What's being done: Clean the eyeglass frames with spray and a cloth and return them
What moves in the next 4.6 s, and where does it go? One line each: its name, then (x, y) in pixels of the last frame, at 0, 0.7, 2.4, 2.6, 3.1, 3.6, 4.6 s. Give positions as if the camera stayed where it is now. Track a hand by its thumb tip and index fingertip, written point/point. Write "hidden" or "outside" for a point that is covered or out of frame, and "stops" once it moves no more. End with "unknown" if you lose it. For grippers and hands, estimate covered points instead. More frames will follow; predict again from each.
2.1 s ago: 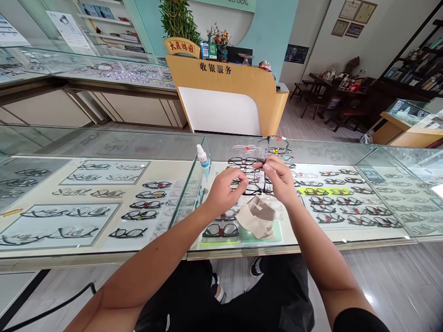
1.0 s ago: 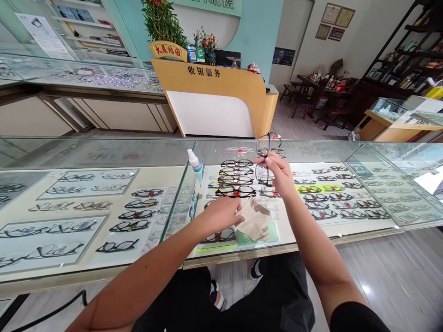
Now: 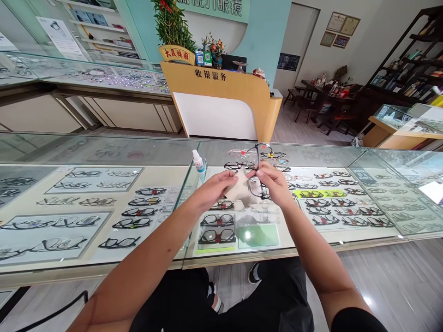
black-framed eyeglasses: (258, 172) (253, 172) (249, 173) (248, 173) (251, 171) stops
beige cleaning cloth: (239, 187) (243, 189) hidden (239, 197) (241, 194) (242, 190) (243, 195)
left hand: (243, 179)/(236, 181) (246, 185)/(249, 176) unknown
right hand: (257, 172)/(247, 179) (251, 174)/(241, 179) (243, 183)/(238, 182) (241, 184)/(235, 182) (248, 175)/(247, 191) (249, 174)/(250, 191) (252, 175)/(249, 181)

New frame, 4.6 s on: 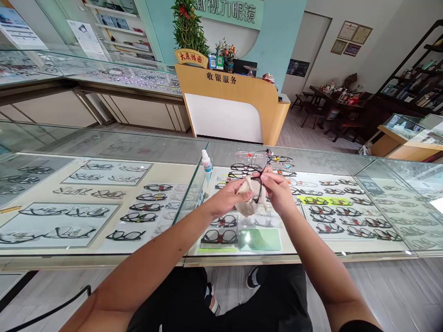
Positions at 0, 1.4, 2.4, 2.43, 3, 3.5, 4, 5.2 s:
black-framed eyeglasses: (260, 176) (256, 176) (248, 186) (248, 186) (248, 189) (249, 187) (252, 186) (248, 186)
beige cleaning cloth: (249, 196) (245, 194) (237, 183) (237, 183) (236, 184) (237, 183) (238, 185) (237, 181)
left hand: (257, 193)/(258, 190) (254, 181)/(255, 183) (242, 169)/(250, 177) (242, 169)/(250, 177) (244, 170)/(248, 182) (250, 180)/(248, 178) (242, 170)/(248, 180) (249, 176)/(242, 181)
right hand: (260, 177)/(257, 183) (254, 182)/(252, 187) (248, 187)/(246, 196) (247, 188)/(245, 196) (246, 190)/(243, 200) (248, 187)/(247, 198) (250, 185)/(248, 196) (246, 188)/(243, 199)

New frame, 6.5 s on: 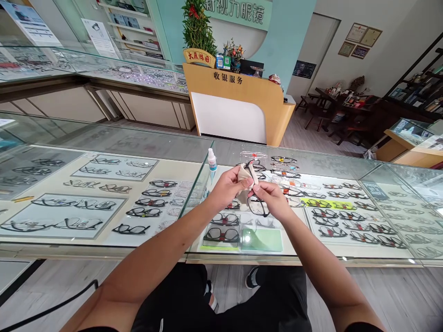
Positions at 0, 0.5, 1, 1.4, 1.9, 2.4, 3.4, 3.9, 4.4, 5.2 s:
black-framed eyeglasses: (254, 187) (276, 176) (279, 175) (280, 177) (269, 195) (264, 181) (289, 73) (272, 93) (269, 96) (274, 92)
beige cleaning cloth: (244, 181) (247, 188) (258, 221) (260, 226) stops
left hand: (256, 182)/(248, 180) (247, 166)/(250, 177) (261, 210)/(266, 208) (264, 199)/(266, 202) (263, 205)/(257, 171) (255, 189)/(242, 165) (276, 95)/(248, 59) (262, 104)/(236, 78) (257, 106)/(240, 80) (259, 103)/(238, 83)
right hand: (253, 186)/(249, 198) (281, 170)/(274, 179) (281, 172)/(278, 179) (280, 175)/(275, 184) (271, 197)/(273, 206) (282, 181)/(268, 182) (303, 104)/(329, 82) (287, 111)/(307, 93) (285, 113)/(305, 93) (290, 110)/(308, 95)

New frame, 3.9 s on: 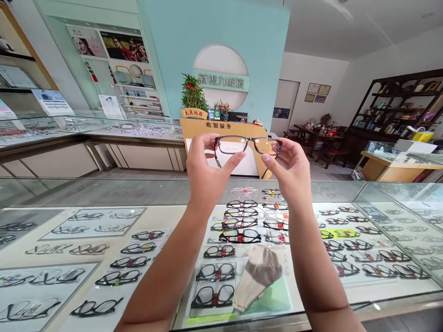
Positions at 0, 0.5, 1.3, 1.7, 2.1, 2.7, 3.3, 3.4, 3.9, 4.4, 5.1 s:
left hand: (241, 153)/(219, 138) (239, 154)/(223, 138) (239, 152)/(221, 140) (240, 152)/(222, 140) (240, 153)/(226, 142) (242, 153)/(229, 144) (244, 157)/(222, 146) (245, 158)/(221, 146) (247, 159)/(222, 146) (247, 160)/(223, 145) (237, 156)/(222, 140)
right hand: (262, 157)/(276, 141) (262, 157)/(275, 140) (264, 155)/(277, 142) (265, 156)/(279, 140) (267, 156)/(283, 138) (268, 155)/(284, 136) (268, 156)/(277, 141) (267, 156)/(275, 142) (266, 157)/(270, 145) (265, 157)/(267, 145) (261, 155)/(276, 135)

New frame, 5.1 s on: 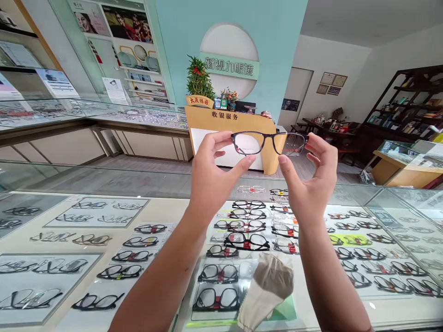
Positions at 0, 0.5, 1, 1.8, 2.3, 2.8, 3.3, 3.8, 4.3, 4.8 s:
black-framed eyeglasses: (269, 143) (271, 144) (266, 142) (263, 141) (261, 141) (256, 141) (263, 149) (269, 152) (274, 163) (274, 167)
left hand: (252, 157)/(234, 137) (254, 157)/(240, 141) (257, 157)/(229, 131) (253, 153)/(228, 129) (252, 156)/(223, 124) (248, 154)/(219, 126) (253, 157)/(227, 128) (260, 160)/(235, 130) (267, 171)/(258, 138) (268, 175)/(258, 136)
right hand: (283, 158)/(306, 134) (283, 158)/(307, 137) (281, 158)/(299, 134) (288, 158)/(298, 133) (291, 158)/(294, 135) (293, 156)/(291, 138) (297, 150)/(294, 143) (305, 149)/(298, 143) (281, 165)/(276, 167) (277, 167)/(271, 170)

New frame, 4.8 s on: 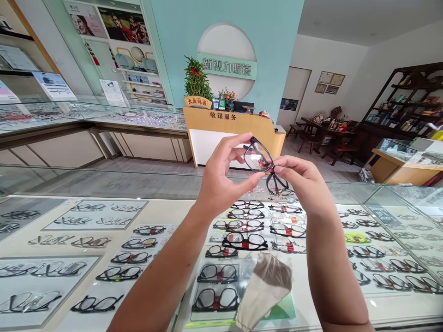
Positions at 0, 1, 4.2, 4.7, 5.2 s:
black-framed eyeglasses: (269, 167) (260, 153) hidden hidden hidden
clear-framed eyeglasses with red tag: (253, 190) (253, 190) hidden (262, 181) (262, 199)
left hand: (263, 175)/(253, 136) (265, 161)/(259, 162) unknown
right hand: (273, 167)/(266, 170) (261, 166)/(255, 163) (272, 178)/(265, 178) (272, 190)/(269, 190) (261, 207)/(262, 208)

